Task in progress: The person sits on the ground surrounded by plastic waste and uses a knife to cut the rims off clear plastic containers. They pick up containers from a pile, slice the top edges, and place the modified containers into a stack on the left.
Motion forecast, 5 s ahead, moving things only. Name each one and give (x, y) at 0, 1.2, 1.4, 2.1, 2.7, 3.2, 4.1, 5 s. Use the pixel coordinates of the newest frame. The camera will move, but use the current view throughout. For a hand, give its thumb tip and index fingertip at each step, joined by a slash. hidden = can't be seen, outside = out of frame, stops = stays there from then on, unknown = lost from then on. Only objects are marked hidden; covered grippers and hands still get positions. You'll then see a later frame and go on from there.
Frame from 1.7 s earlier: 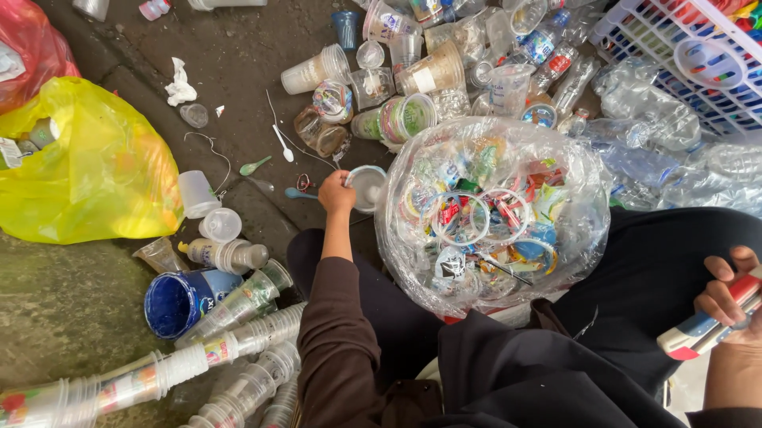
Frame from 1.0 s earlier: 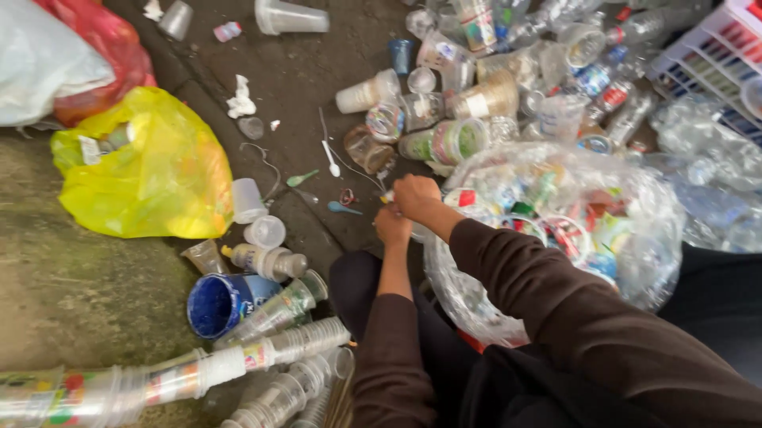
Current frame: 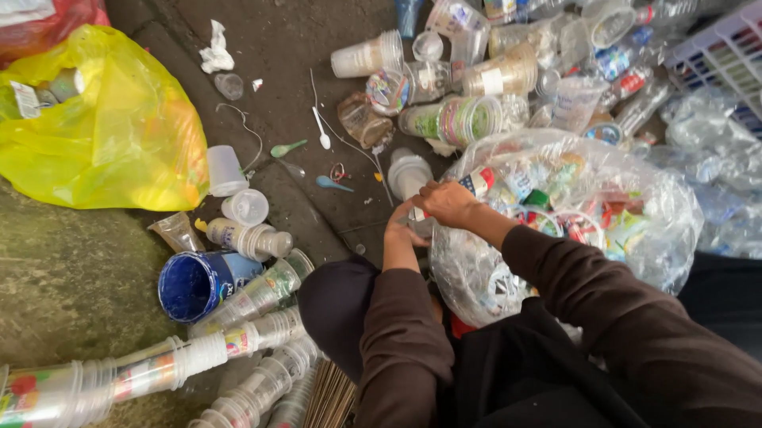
red and white utility knife: (452, 190) (705, 288) (704, 296) (634, 303) (636, 322) (643, 321) (648, 321) (667, 321)
clear plastic cup: (420, 215) (631, 226) (655, 259) (606, 250) (589, 254) (592, 255) (607, 263) (607, 245)
short stack of clear cups: (408, 176) (498, 140) stops
left hand: (416, 198)/(425, 209) (469, 141)/(456, 117) (666, 328)/(692, 246) (615, 275)/(613, 270) (601, 281)/(592, 286) (596, 282)/(609, 278) (608, 288)/(611, 299) (607, 264)/(620, 273)
right hand: (437, 202)/(424, 203) (677, 260)/(689, 257) (672, 262)/(687, 271) (633, 305)/(620, 288) (602, 294)/(607, 288) (613, 303)/(612, 289) (610, 290)/(619, 289) (633, 293)/(628, 255)

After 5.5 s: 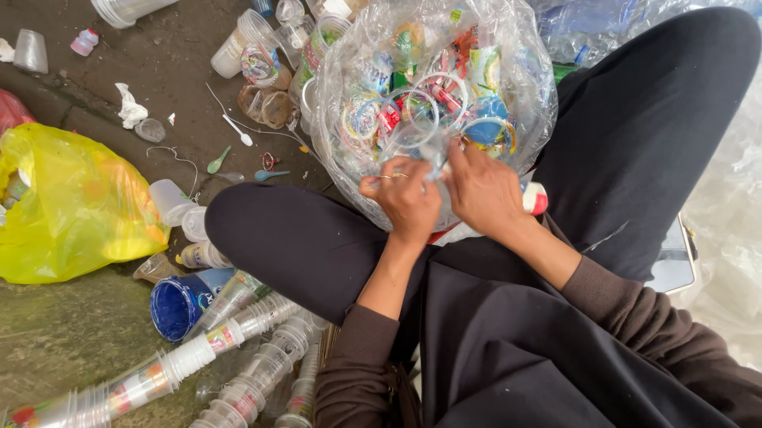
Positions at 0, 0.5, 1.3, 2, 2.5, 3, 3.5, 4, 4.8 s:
red and white utility knife: (494, 187) (509, 175) (497, 183) (492, 186) (492, 181) (499, 175) (500, 181) (498, 184) (462, 159)
clear plastic cup: (413, 152) (404, 150) (403, 144) (404, 153) (405, 150) (414, 155) (418, 155) (425, 157) (429, 190)
clear plastic rim ring: hidden hidden (424, 147) (410, 151) (407, 148) (417, 152) (416, 154) (414, 163) (416, 122)
left hand: (420, 166)/(435, 168) (417, 169)/(425, 163) (410, 161)/(424, 147) (420, 164)/(427, 157) (423, 161)/(434, 162) (425, 169)/(442, 167) (437, 168)/(450, 167) (430, 173)/(450, 166) (407, 173)/(409, 168)

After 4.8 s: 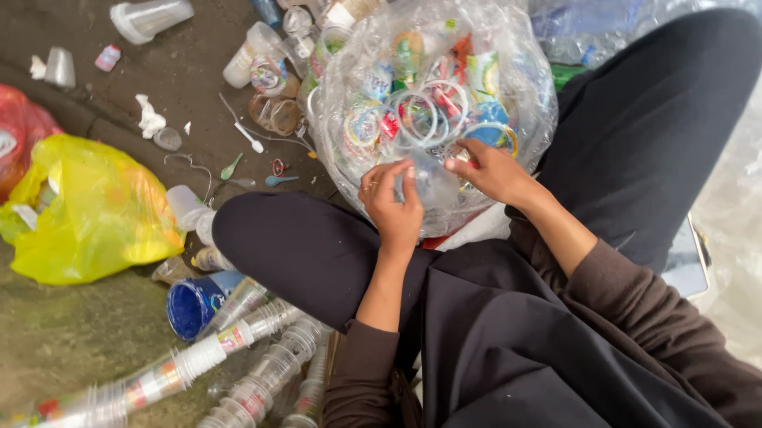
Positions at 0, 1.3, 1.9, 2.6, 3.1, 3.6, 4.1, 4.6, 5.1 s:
red and white utility knife: (467, 157) (517, 156) (525, 168) (485, 176) (601, 164) (683, 151) (656, 111) (645, 110) (648, 103)
clear plastic cup: (426, 182) outside outside outside outside hidden hidden hidden hidden
clear plastic cup: hidden (320, 125) (320, 125) (320, 125) (320, 125) (339, 93) (341, 103) (344, 104) (346, 111)
short stack of clear cups: (314, 113) (314, 113) (314, 113) (314, 113) (314, 113) (341, 98) (341, 110) (346, 111) (349, 117)
long stack of clear cups: (264, 378) outside outside (237, 421) (218, 296) stops
left hand: (411, 170)/(413, 164) outside outside outside (215, 164)/(184, 161) (323, 94)/(316, 91) (325, 107)/(318, 105) (325, 106)/(320, 107) (335, 113)/(337, 117)
right hand: (448, 165)/(456, 146) (480, 117)/(480, 119) (488, 123)/(499, 140) (461, 172)/(454, 149) (600, 92)/(575, 86) (718, 67)/(713, 66) (685, 57)/(661, 54) (676, 50)/(654, 44) (675, 48)/(651, 39)

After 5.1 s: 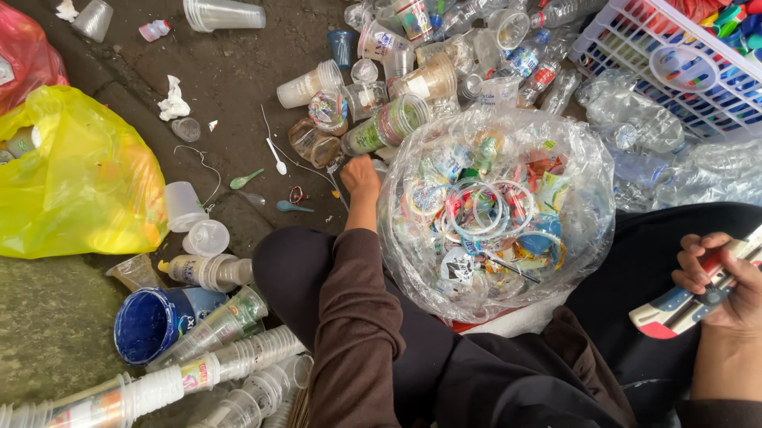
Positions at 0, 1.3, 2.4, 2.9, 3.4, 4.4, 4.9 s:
red and white utility knife: (695, 292) (424, 177) (416, 186) (418, 191) (427, 185) (564, 167) (651, 221)
clear plastic cup: (377, 172) (383, 182) (386, 201) (388, 206) (389, 211) (481, 144) (580, 178)
short stack of clear cups: (375, 176) (370, 180) (366, 188) (369, 187) (368, 180) (387, 179) (387, 163)
left hand: (365, 169)/(365, 173) (376, 192)/(378, 185) (379, 186)/(396, 201) (383, 193)/(399, 202) (376, 184)/(392, 196) (367, 170)/(401, 185) (497, 178)/(474, 172)
right hand: (729, 256)/(711, 241) (396, 173)/(395, 170) (399, 186)/(386, 181) (398, 191)/(385, 185) (398, 192)/(389, 190) (528, 151)/(541, 141) (630, 193)/(638, 182)

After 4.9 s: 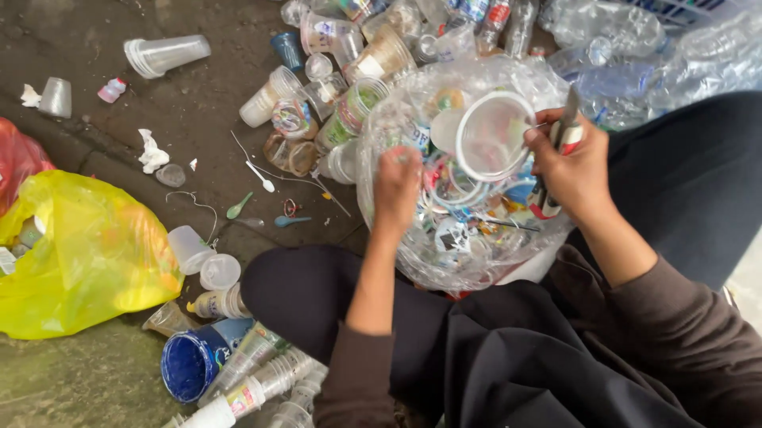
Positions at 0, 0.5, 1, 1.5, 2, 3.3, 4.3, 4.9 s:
red and white utility knife: (557, 155) (534, 227) (511, 243) (525, 253) (522, 250) (545, 228) (543, 244) (557, 254)
clear plastic cup: (483, 136) (451, 197) (448, 207) (446, 207) (455, 212) (486, 220) (471, 232) (471, 261)
left hand: (419, 156)/(407, 154) (480, 217)/(462, 205) (461, 210)/(462, 218) (469, 219)/(465, 224) (481, 228)/(475, 227) (512, 256)/(466, 200) (511, 258)/(463, 207) (494, 289)/(487, 226)
right hand: (532, 135)/(536, 123) (515, 213)/(516, 200) (500, 245)/(498, 233) (491, 251)/(496, 232) (488, 251)/(497, 233) (516, 214)/(523, 215) (534, 233)/(508, 199) (548, 248)/(512, 219)

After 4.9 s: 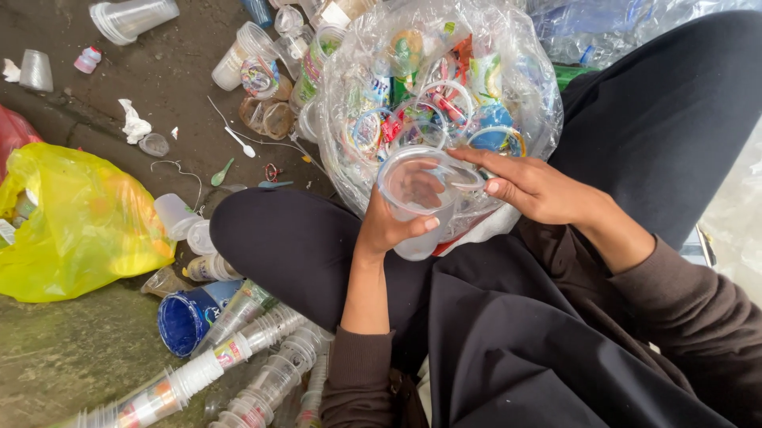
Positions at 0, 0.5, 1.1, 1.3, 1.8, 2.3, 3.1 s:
red and white utility knife: (498, 184) (492, 190) (495, 202) (495, 197) (504, 204) (509, 209) (513, 215)
clear plastic cup: (418, 200) (432, 225) (436, 237) (433, 235) (444, 247) (447, 256) (450, 256)
clear plastic rim ring: hidden hidden hidden hidden (459, 209) (468, 223) (463, 237)
left hand: (439, 224)/(434, 164) (430, 250)/(456, 193) (431, 254)/(465, 204) (405, 216)/(468, 192) (424, 257)/(485, 225) (419, 244)/(494, 236) (435, 313)/(485, 245)
right hand: (487, 179)/(455, 153) (488, 196)/(456, 168) (492, 202)/(456, 172) (488, 195)/(456, 169) (511, 205)/(470, 181) (513, 219)/(467, 184) (521, 227)/(471, 185)

